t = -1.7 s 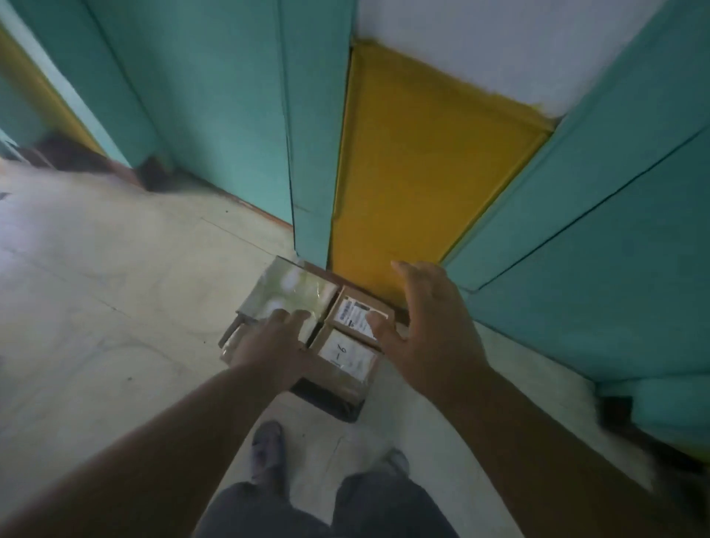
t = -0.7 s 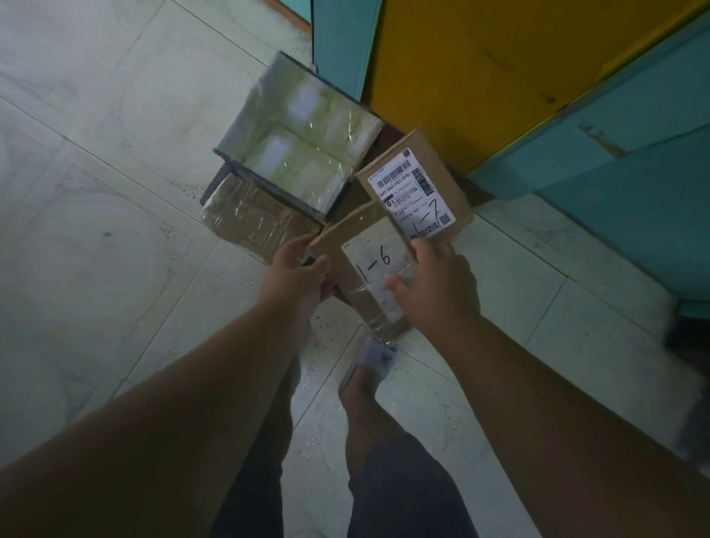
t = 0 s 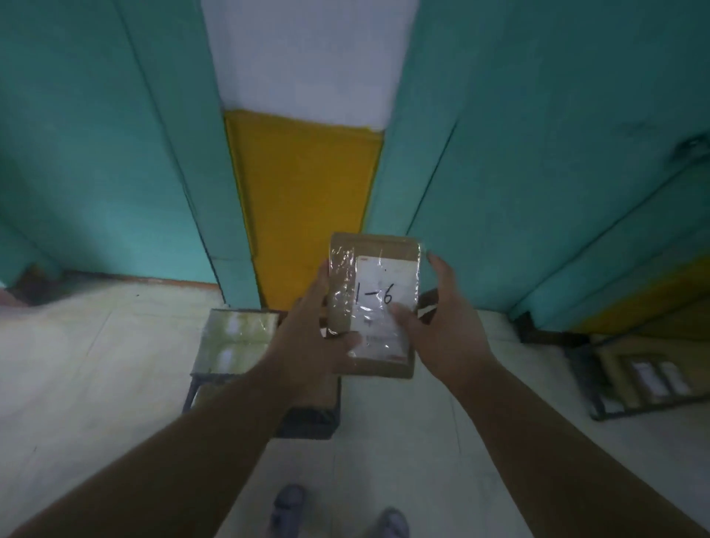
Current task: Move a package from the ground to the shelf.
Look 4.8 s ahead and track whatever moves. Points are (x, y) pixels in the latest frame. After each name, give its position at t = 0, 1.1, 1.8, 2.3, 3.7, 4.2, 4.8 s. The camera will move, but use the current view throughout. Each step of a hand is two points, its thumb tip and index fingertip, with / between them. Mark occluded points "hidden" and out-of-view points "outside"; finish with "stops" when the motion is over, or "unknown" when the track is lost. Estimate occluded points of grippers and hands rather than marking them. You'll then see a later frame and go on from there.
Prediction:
small taped cardboard box marked 1-6: (374, 304) outside outside outside outside outside hidden
left hand: (366, 339)/(339, 256) outside outside outside outside outside outside
right hand: (391, 305)/(428, 249) outside outside outside outside outside outside

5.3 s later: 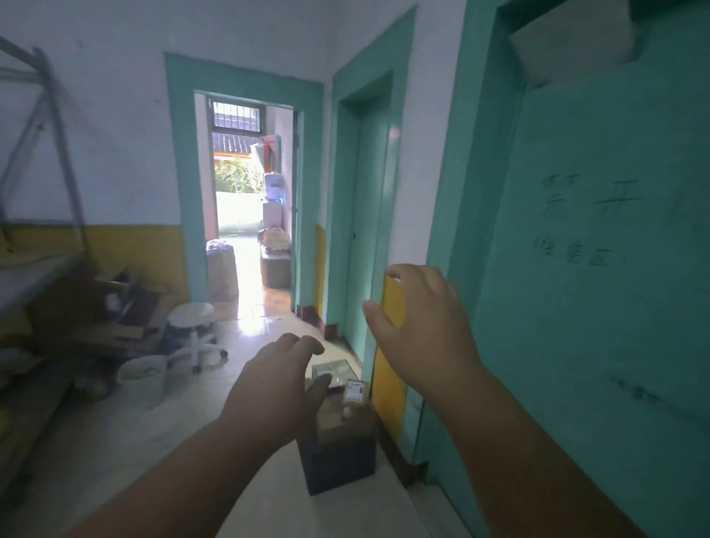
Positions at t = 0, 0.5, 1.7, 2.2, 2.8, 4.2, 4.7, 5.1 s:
small cardboard box with barcode label marked 1-7: (354, 395) (354, 395) (354, 395) (353, 389) (351, 368) (313, 466) hidden hidden
left hand: (335, 373)/(329, 343) (290, 298)/(291, 287) (336, 306)/(341, 304) (330, 380)/(331, 382) (337, 358)/(342, 356) (326, 421)/(349, 410) unknown
right hand: (368, 297)/(386, 267) (309, 255)/(325, 240) (344, 282)/(357, 282) (349, 374)/(359, 374) (353, 354)/(359, 357) (293, 434)/(305, 462) unknown

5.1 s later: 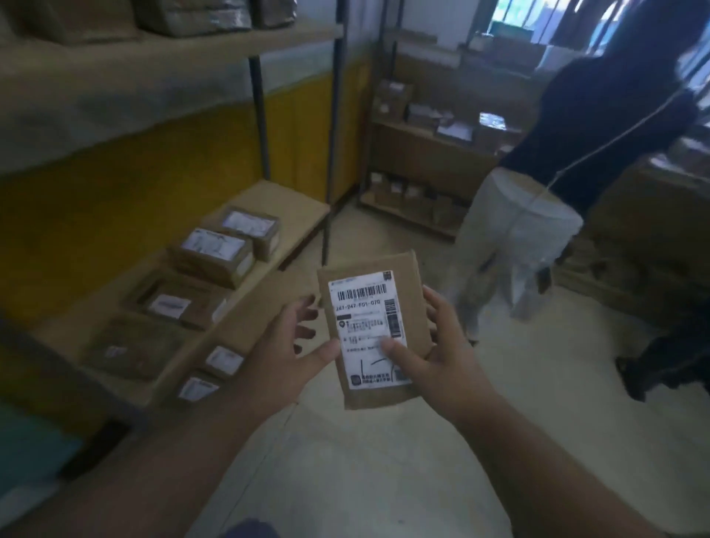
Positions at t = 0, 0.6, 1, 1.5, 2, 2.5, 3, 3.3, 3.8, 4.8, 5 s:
small cardboard box with barcode label marked 1-7: (376, 329) (319, 178) (294, 180) (275, 195) stops
left hand: (341, 341)/(318, 294) (300, 192)/(286, 179) (300, 196)/(281, 196) (304, 206)/(288, 202) (297, 251)/(275, 254) outside unknown
right hand: (383, 344)/(414, 290) (324, 184)/(331, 159) (297, 181)/(296, 169) (279, 187)/(281, 189) (283, 209)/(259, 197) outside unknown

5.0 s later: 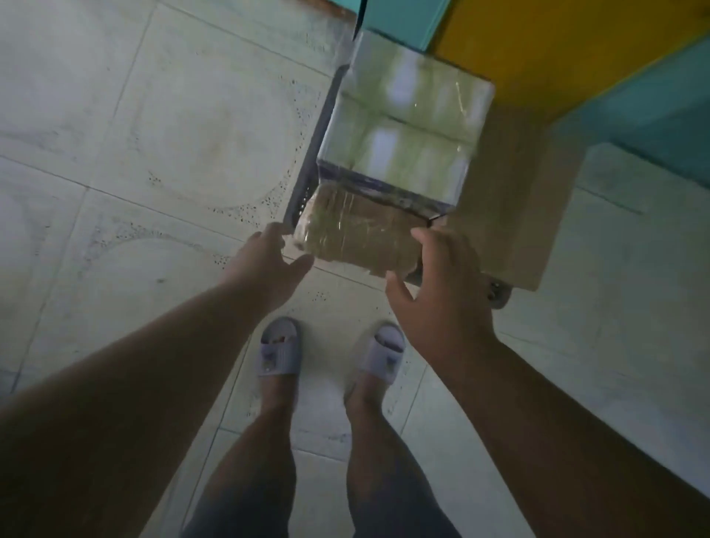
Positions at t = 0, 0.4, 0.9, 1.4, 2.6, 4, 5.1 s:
crumpled tape-wrapped brown parcel marked 1-6: (359, 231) (361, 229) (343, 286) hidden hidden hidden hidden
left hand: (313, 255)/(291, 228) (321, 232)/(304, 236) (296, 259)/(292, 278) unknown
right hand: (391, 270)/(414, 231) (367, 269)/(389, 239) (365, 338)/(400, 247) unknown

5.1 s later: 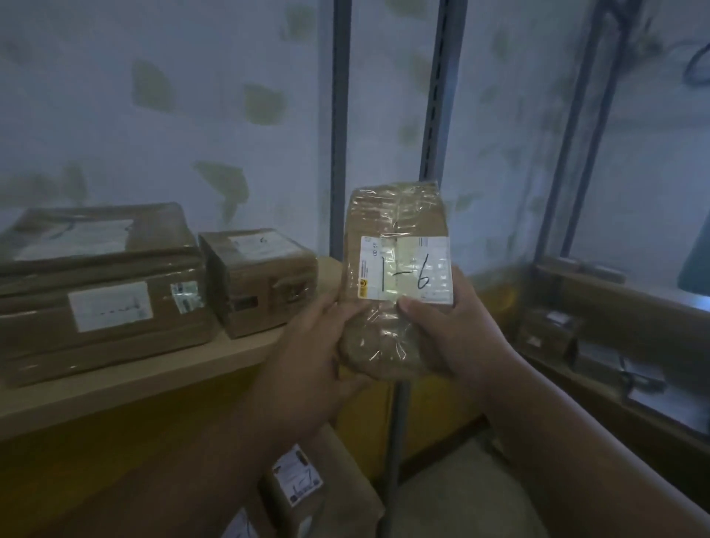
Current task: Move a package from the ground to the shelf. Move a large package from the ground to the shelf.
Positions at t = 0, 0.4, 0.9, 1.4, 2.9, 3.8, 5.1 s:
crumpled tape-wrapped brown parcel marked 1-6: (396, 280) (387, 269) (363, 273) (360, 264) hidden hidden hidden
left hand: (385, 385)/(378, 298) (378, 313)/(366, 257) (368, 299)/(351, 275) (361, 286)/(351, 267) unknown
right hand: (401, 300)/(416, 263) (396, 333)/(391, 266) (375, 299)/(371, 271) (381, 282)/(373, 264) unknown

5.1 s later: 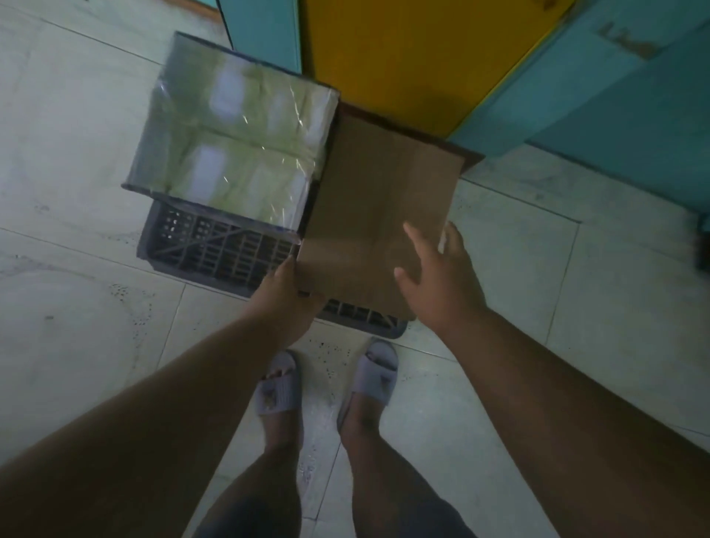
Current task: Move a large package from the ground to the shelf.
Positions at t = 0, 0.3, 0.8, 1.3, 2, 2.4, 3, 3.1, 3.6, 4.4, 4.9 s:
large cardboard box with yellow tape marked 1-8: (377, 216) (404, 228) hidden hidden hidden hidden hidden hidden hidden hidden hidden
left hand: (328, 291)/(312, 276) (356, 310)/(351, 293) unknown
right hand: (396, 266)/(409, 221) (437, 263)/(461, 227) unknown

